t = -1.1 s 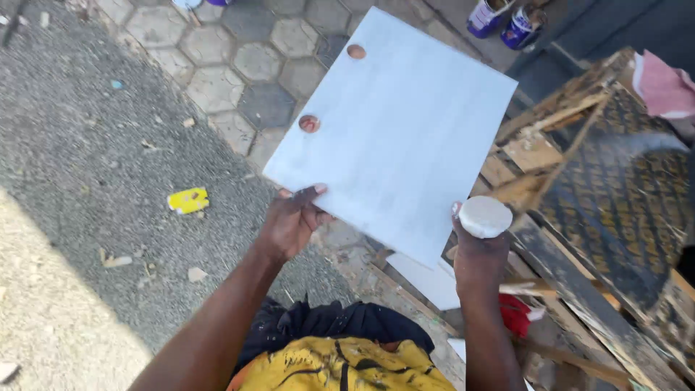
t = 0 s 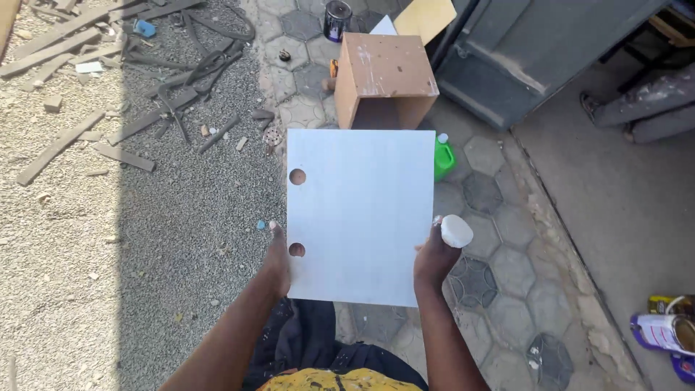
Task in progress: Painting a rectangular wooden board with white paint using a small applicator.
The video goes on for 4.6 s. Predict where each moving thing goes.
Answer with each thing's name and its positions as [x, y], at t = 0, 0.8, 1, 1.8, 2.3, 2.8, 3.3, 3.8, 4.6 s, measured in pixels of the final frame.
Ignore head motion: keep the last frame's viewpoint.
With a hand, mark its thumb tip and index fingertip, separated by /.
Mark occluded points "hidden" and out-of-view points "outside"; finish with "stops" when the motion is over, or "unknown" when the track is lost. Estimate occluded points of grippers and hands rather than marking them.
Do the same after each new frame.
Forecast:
white-painted rectangular wooden board: [361, 215] [368, 71] [379, 58] [400, 77] [411, 63] stops
small round paint applicator: [455, 231] [434, 79] [441, 78] [433, 128] [405, 129] [407, 144] [409, 158] [404, 156] [409, 149]
left hand: [277, 219]/[303, 244] [319, 50]/[321, 50] [331, 50]/[334, 53] [373, 67]/[369, 69] [425, 90]/[440, 77] [422, 93]/[436, 84] stops
right hand: [436, 227]/[432, 236] [424, 70]/[417, 75] [440, 73]/[431, 72] [430, 120]/[430, 122] [411, 128]/[404, 138] [413, 152]/[413, 156] [409, 157]/[407, 156] [408, 158]/[405, 158] [409, 151]/[408, 149]

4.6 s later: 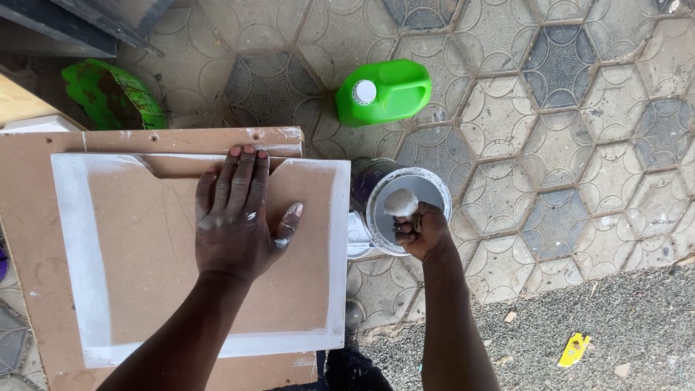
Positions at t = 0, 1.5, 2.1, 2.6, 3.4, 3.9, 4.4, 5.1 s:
white-painted rectangular wooden board: [206, 256] [241, 247] [254, 244] [251, 243] [248, 247] [234, 247] [221, 252] [217, 251]
small round paint applicator: [401, 206] [353, 269] [360, 329] [350, 298] [353, 160] [354, 222] [336, 364] [339, 169]
right hand: [409, 210]/[406, 215] [363, 271]/[360, 267] [367, 323]/[370, 338] [362, 298]/[362, 307] [361, 167]/[362, 164] [365, 224]/[369, 233] [344, 370]/[336, 359] [344, 164]/[351, 160]

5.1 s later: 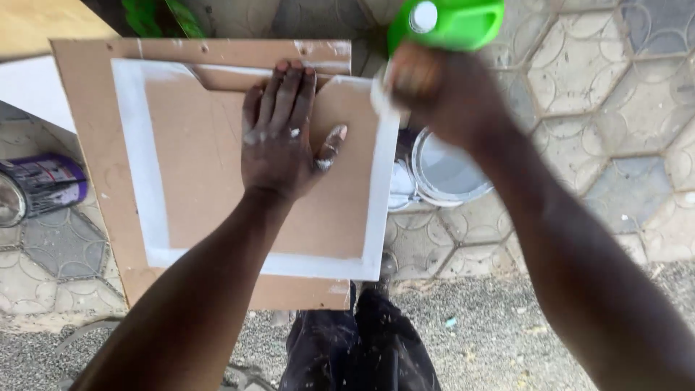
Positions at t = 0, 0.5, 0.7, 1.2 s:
small round paint applicator: [389, 93] [407, 251] [389, 257] [401, 133]
right hand: [395, 88]/[403, 84] [416, 258]/[420, 253] [399, 262]/[397, 271] [415, 142]/[411, 140]

